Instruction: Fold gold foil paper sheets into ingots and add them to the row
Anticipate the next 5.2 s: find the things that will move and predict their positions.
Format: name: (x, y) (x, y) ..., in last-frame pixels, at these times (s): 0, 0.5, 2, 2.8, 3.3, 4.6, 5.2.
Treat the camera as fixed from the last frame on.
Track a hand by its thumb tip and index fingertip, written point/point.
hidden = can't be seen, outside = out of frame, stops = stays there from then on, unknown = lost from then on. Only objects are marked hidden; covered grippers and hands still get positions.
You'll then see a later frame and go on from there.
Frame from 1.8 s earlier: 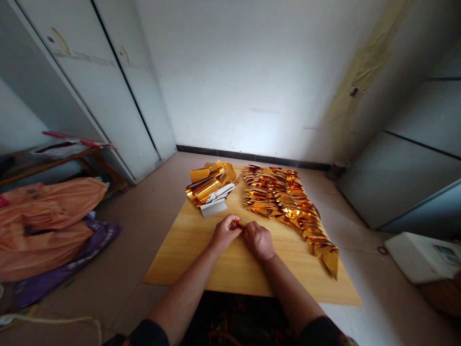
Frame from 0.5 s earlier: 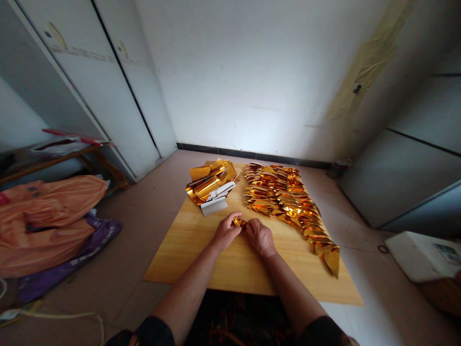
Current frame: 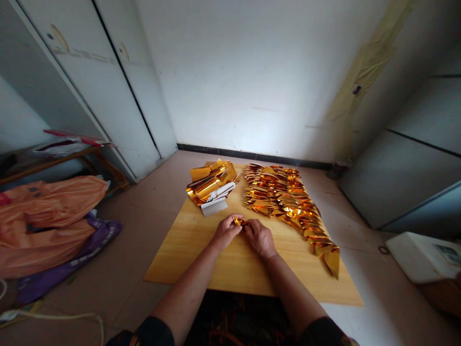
folded gold foil ingot: (238, 222) (237, 221) (286, 199) (298, 175) (293, 174) hidden hidden
left hand: (241, 227)/(243, 217) (242, 225)/(241, 217) (237, 227)/(235, 210) (236, 229)/(235, 217) (236, 230)/(236, 220) (210, 197)/(211, 202) (210, 195)/(205, 202)
right hand: (248, 226)/(245, 226) (249, 225)/(246, 224) (285, 193)/(285, 195) (294, 177)/(293, 176) (293, 178)/(290, 175) (249, 235)/(246, 240) (249, 235)/(246, 239)

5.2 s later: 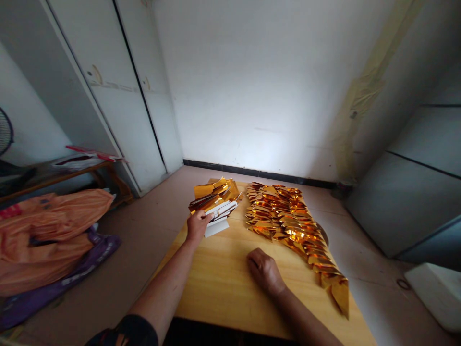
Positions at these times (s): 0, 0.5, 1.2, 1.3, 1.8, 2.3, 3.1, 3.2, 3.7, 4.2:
gold foil sheet with white back: (207, 206) (204, 204) (244, 240) (250, 244) (240, 273) (242, 275) (238, 260) stops
left hand: (212, 214)/(206, 221) (199, 206)/(202, 207) (254, 275)/(260, 258) (256, 280)/(261, 259) (236, 249)/(234, 230) (232, 267)/(243, 268) (229, 250)/(235, 249) (228, 249)/(234, 249) (231, 260)/(234, 245) (230, 259)/(236, 253)
right hand: (251, 259)/(248, 264) (250, 259)/(247, 264) (254, 263)/(251, 249) (258, 255)/(252, 249) (244, 294)/(237, 284) (245, 296)/(238, 289) (250, 258)/(251, 262) (251, 256)/(251, 260) (252, 255)/(253, 258) (252, 252)/(254, 256)

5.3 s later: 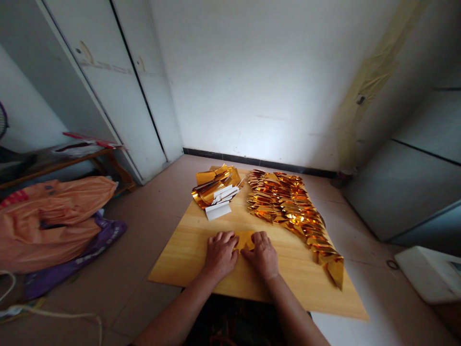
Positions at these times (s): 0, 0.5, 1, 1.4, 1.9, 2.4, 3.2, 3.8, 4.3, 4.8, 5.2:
left hand: (235, 250)/(240, 239) (228, 251)/(240, 239) (235, 249)/(240, 239) (233, 233)/(233, 237) (233, 230)/(230, 235) (233, 230)/(231, 234) (236, 234)/(237, 237) (229, 250)/(236, 247) (228, 250)/(235, 249) (232, 240)/(238, 231) (232, 240)/(237, 234)
right hand: (249, 247)/(252, 242) (261, 247)/(255, 241) (251, 252)/(248, 249) (253, 235)/(252, 238) (253, 232)/(255, 235) (252, 231)/(255, 234) (251, 232)/(252, 232) (242, 238)/(248, 236) (255, 237)/(252, 235) stops

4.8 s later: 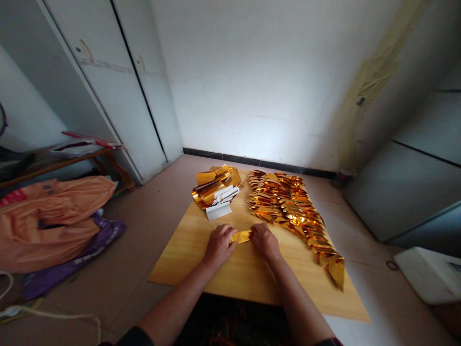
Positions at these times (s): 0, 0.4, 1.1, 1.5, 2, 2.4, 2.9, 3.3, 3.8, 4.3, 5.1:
left hand: (232, 241)/(238, 232) (232, 240)/(237, 234) (231, 238)/(237, 231) (234, 241)/(236, 244) (230, 250)/(236, 247) (227, 247)/(234, 238) (228, 241)/(232, 241) (229, 242)/(233, 242) (228, 239)/(233, 237) (231, 233)/(232, 224) (230, 236)/(234, 228)
right hand: (254, 234)/(251, 231) (256, 234)/(252, 234) (252, 235)/(251, 228) (249, 237)/(245, 232) (249, 236)/(247, 237) (252, 233)/(248, 229) (252, 236)/(247, 236) (248, 239)/(244, 240) (247, 237)/(245, 237) (248, 230)/(249, 226) (248, 235)/(249, 225)

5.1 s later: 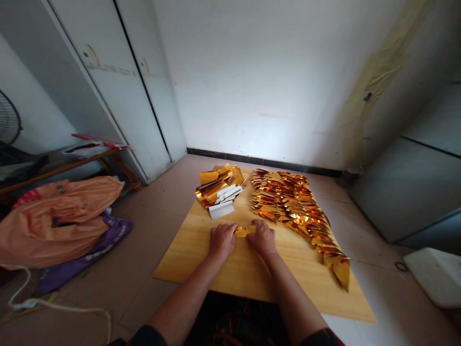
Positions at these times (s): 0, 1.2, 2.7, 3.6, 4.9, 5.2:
left hand: (233, 234)/(237, 227) (233, 244)/(237, 234) (232, 243)/(234, 235) (236, 243)/(240, 240) (235, 235)/(232, 240) (235, 235)/(233, 237)
right hand: (251, 234)/(252, 223) (258, 238)/(252, 224) (255, 248)/(253, 243) (252, 242)/(251, 245) (257, 236)/(255, 236) (256, 236)/(254, 237)

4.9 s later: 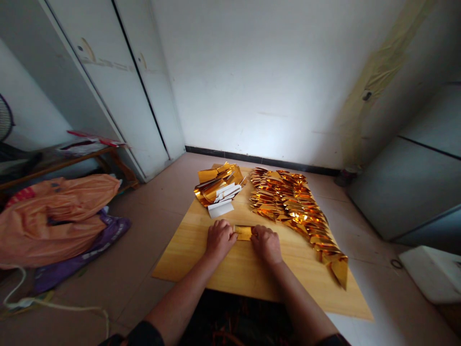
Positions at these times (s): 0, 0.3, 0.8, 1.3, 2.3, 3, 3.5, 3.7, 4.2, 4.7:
gold foil sheet with white back: (243, 233) (244, 233) (244, 232) (242, 233) (245, 233) (244, 237) (245, 238) (242, 240) stops
left hand: (234, 234)/(231, 238) (234, 234)/(232, 235) (237, 238)/(240, 240) (234, 245)/(239, 242) (230, 248)/(237, 244) (233, 243)/(240, 237) (235, 242)/(238, 243) (234, 250)/(237, 252) (231, 248)/(234, 251) (229, 246)/(237, 233)
right hand: (256, 235)/(254, 235) (255, 235)/(254, 236) (253, 235)/(252, 238) (250, 237)/(252, 236) (261, 234)/(258, 227) (257, 241)/(254, 239) (255, 237)/(254, 237) (256, 241)/(253, 238) (255, 248)/(252, 244) (250, 244)/(248, 244)

